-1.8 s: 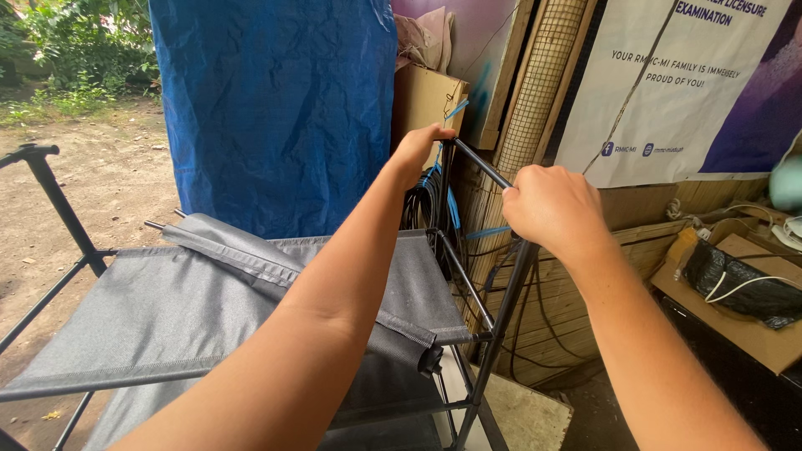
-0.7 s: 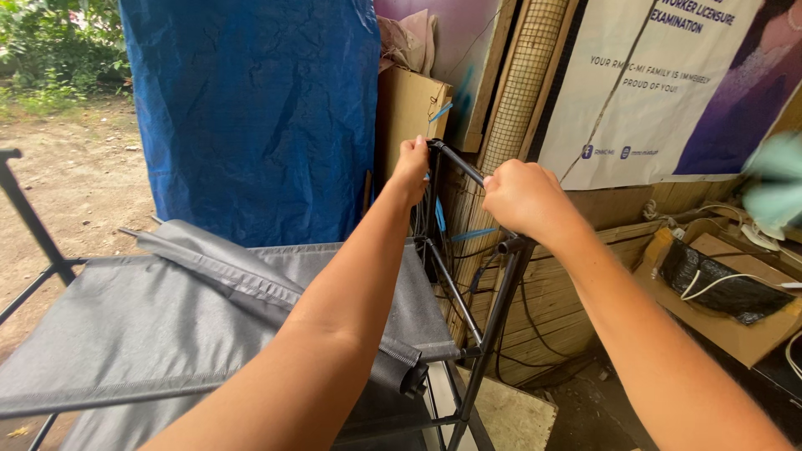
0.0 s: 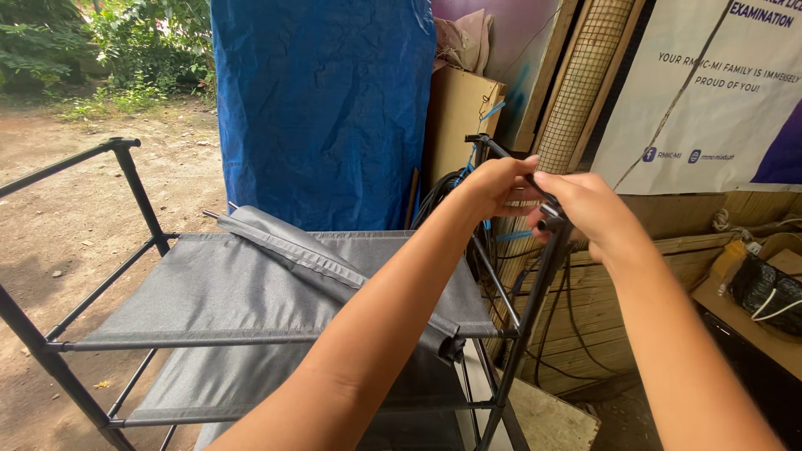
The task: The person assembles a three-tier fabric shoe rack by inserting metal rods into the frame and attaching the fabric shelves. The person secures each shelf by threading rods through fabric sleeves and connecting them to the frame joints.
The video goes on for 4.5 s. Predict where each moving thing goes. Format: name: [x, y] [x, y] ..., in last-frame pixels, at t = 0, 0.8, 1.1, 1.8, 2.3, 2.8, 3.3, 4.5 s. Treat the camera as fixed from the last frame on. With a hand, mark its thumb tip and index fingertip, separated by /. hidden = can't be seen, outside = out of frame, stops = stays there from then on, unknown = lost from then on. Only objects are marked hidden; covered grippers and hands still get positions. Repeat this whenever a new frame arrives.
short black metal rod: [518, 167] [527, 179] [521, 177] [528, 175] [528, 174] [532, 179] stops
left hand: [534, 158]/[539, 175] [528, 161]/[534, 180] [528, 159]/[534, 178] [532, 161]/[537, 175] [535, 162]/[541, 179] [534, 169]/[540, 183] [528, 181]/[539, 195] [536, 168]/[542, 190]
right hand: [542, 175]/[530, 197] [561, 201]/[546, 217] [551, 208]/[541, 220] [547, 207]/[544, 224] [555, 204]/[549, 224] [554, 208]/[553, 224] [548, 205]/[545, 229] [599, 180]/[550, 223]

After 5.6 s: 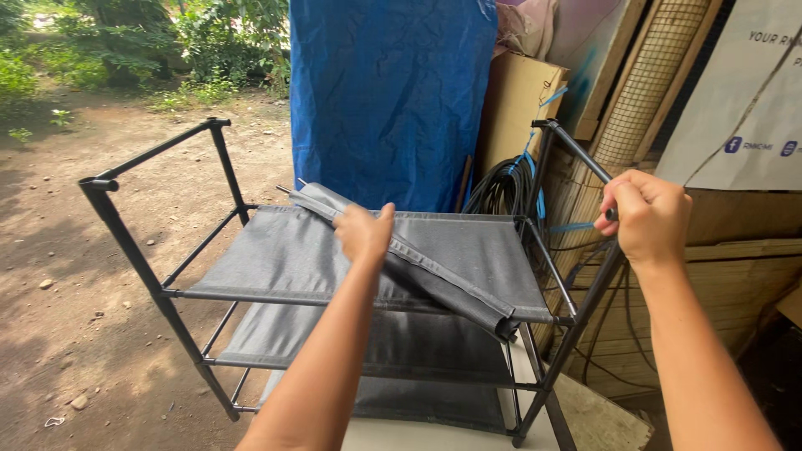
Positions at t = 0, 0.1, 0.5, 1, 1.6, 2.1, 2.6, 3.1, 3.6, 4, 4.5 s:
black shoe rack with gray fabric tiers: [382, 307] [377, 304] [385, 308] [398, 315] [403, 325] [400, 323] [441, 321] [448, 328] [437, 343] [441, 351] [443, 340]
gray fabric shelf with two rods: [407, 261] [407, 261] [417, 260] [416, 275] [403, 270] [415, 271] [454, 259] [467, 261] [467, 265] [469, 294] [473, 287]
left hand: [391, 205]/[353, 215] [382, 209]/[334, 237] [397, 228]/[376, 249] [419, 285]/[404, 238] [418, 298]/[401, 248] [311, 292]/[325, 294] [374, 265]/[393, 266] [387, 288]/[405, 299] [366, 297]/[383, 303] [373, 314]/[391, 343] [323, 244]/[331, 266]
right hand: [617, 179]/[602, 196] [619, 175]/[607, 194] [664, 171]/[652, 193] [686, 186]/[674, 207] [426, 302]/[453, 264] [444, 285]/[458, 264] [487, 275]/[496, 252] [521, 280]/[520, 254] [552, 289]/[549, 280] [522, 249]/[531, 248] [497, 256]/[502, 250]

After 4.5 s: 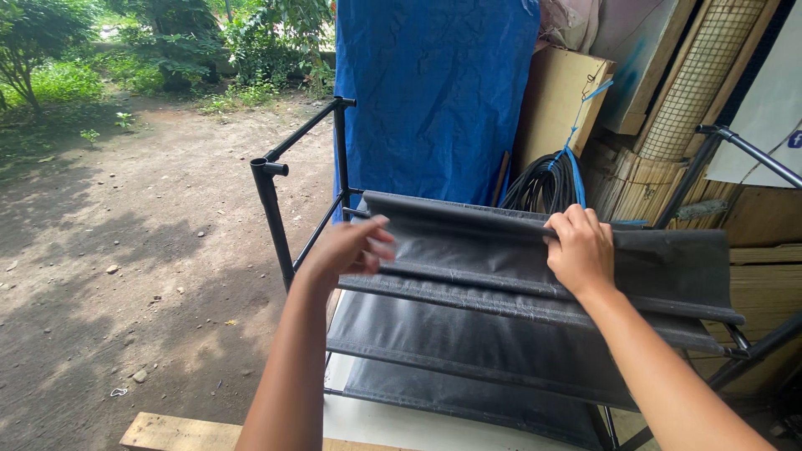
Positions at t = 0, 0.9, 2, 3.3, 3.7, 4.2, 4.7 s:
black shoe rack with gray fabric tiers: [495, 319] [495, 319] [495, 319] [476, 311] [460, 303] [460, 303] [468, 307]
gray fabric shelf with two rods: [533, 257] [524, 261] [526, 248] [504, 211] [494, 216] [519, 237] [511, 263]
left hand: [377, 222]/[384, 244] [356, 202]/[355, 219] [377, 157]/[355, 178] [353, 84]/[353, 94] [287, 67]/[295, 86] [275, 113]/[286, 116] [284, 139]/[290, 149]
right hand: [546, 238]/[551, 232] [524, 241]/[531, 232] [401, 174]/[411, 177] [360, 181]/[378, 186] [356, 170]/[369, 174] [402, 149]/[414, 160] [393, 225]/[401, 225]

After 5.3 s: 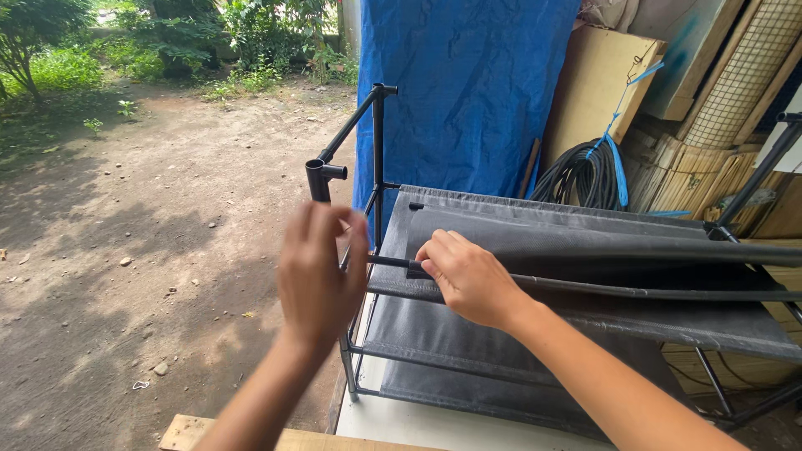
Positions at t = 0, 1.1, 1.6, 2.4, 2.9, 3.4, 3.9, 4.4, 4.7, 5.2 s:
black shoe rack with gray fabric tiers: [539, 319] [538, 312] [534, 312] [526, 302] [528, 307] stops
gray fabric shelf with two rods: [583, 261] [581, 242] [576, 241] [568, 233] [570, 241] [585, 249] [590, 248] [605, 248] [614, 253] [586, 234]
left hand: [360, 222]/[350, 225] [353, 137]/[381, 153] [364, 142]/[373, 171] [364, 150]/[363, 177] [362, 154]/[362, 180] [349, 229]/[359, 231] [330, 216]/[340, 223] [406, 260]/[398, 256] [407, 238]/[401, 239] [410, 230]/[403, 234]
right hand: [423, 265]/[427, 265] [407, 194]/[416, 188] [409, 195]/[415, 187] [401, 200]/[413, 197] [390, 205]/[399, 190] [420, 201]/[429, 193] [432, 207]/[440, 186] [454, 195]/[463, 192] [519, 220]/[532, 214] [591, 288]/[579, 312]

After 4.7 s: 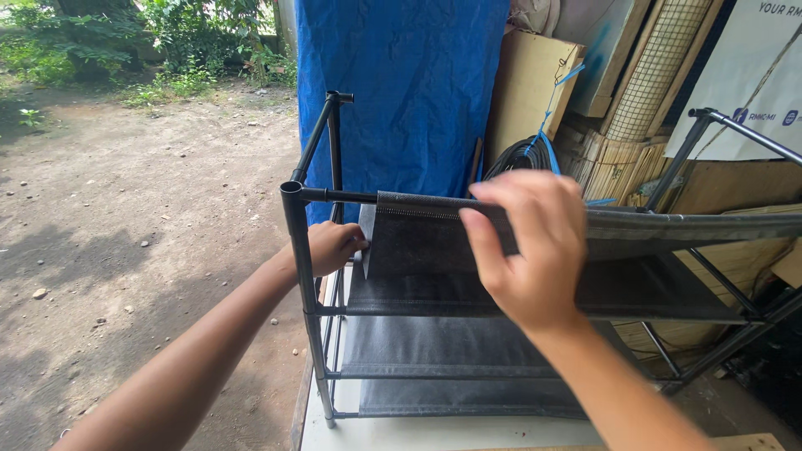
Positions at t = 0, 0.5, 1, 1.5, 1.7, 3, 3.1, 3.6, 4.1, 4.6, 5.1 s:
black shoe rack with gray fabric tiers: [495, 311] [495, 311] [501, 289] [505, 304] [490, 289] [510, 269] [516, 274] [520, 267] stops
gray fabric shelf with two rods: [564, 238] [538, 222] [537, 212] [540, 208] [532, 201] [535, 152] [532, 148] [531, 150] [518, 136] [530, 153] [539, 150]
left hand: [366, 241]/[360, 242] [369, 232]/[362, 237] [376, 228]/[366, 233] [381, 243]/[368, 252] [364, 234]/[354, 243] [436, 227]/[450, 236] [439, 234]/[455, 242] [472, 234]/[491, 250] [492, 209]/[508, 226] [497, 221]/[496, 226] [437, 177]/[437, 224]
right hand: [478, 218]/[490, 211] [546, 274]/[538, 298] [547, 256]/[558, 269] [570, 266]/[558, 277] [554, 253]/[539, 252] [565, 224]/[552, 241] [575, 233]/[562, 239] [602, 238]/[603, 243] [560, 134]/[564, 159] [509, 216]/[483, 235] [512, 222]/[492, 226]

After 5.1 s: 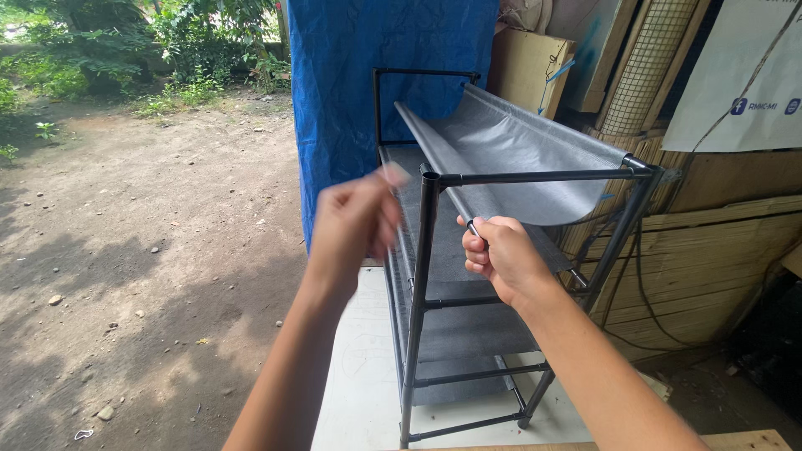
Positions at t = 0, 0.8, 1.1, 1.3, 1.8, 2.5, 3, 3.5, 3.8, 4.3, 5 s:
black shoe rack with gray fabric tiers: [482, 257] [482, 257] [479, 253] [461, 246] [443, 233] [442, 247] stops
gray fabric shelf with two rods: [501, 153] [500, 150] [497, 140] [487, 132] [484, 114] [455, 130] [462, 135] [462, 132] [464, 127] [456, 131] [440, 137]
left hand: [392, 178]/[397, 222] [433, 177]/[437, 192] [435, 159]/[432, 175] [444, 147]/[444, 161] [519, 141]/[509, 156] [546, 158]/[541, 171] [557, 168]/[547, 186] [350, 140]/[362, 157] [270, 115]/[276, 124] [241, 117]/[243, 120] [269, 163]/[272, 168]
right hand: [479, 221]/[461, 225] [454, 238]/[412, 255] [438, 221]/[427, 256] [464, 217]/[455, 252] [588, 213]/[589, 255] [639, 205]/[632, 241] [582, 196]/[559, 219] [621, 156]/[605, 158] [631, 155]/[610, 158] [639, 150]/[609, 154] [630, 148]/[604, 156]

